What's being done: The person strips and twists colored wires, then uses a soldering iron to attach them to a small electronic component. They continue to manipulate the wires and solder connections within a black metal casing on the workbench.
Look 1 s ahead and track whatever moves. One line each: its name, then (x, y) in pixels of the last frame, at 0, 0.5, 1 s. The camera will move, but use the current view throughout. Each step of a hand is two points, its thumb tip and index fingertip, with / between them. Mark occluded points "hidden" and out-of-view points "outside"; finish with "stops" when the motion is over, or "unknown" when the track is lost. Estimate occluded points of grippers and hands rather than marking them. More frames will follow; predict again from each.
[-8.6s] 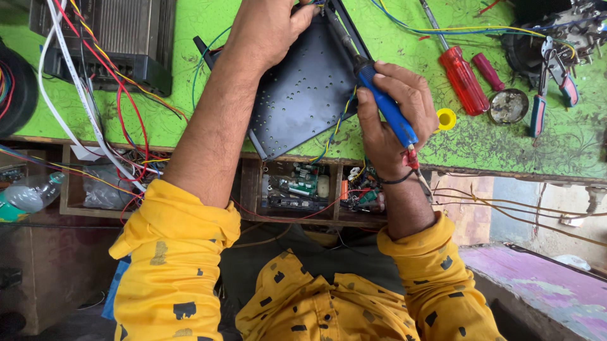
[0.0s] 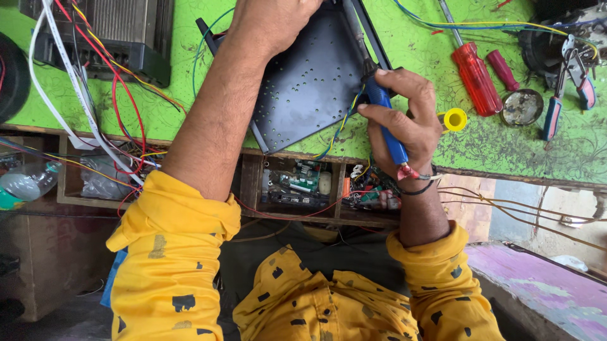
blue-handled soldering iron: (375, 87) (375, 95) (427, 122)
right hand: (371, 117)/(363, 107) (371, 123)/(366, 115) (418, 146)/(433, 142)

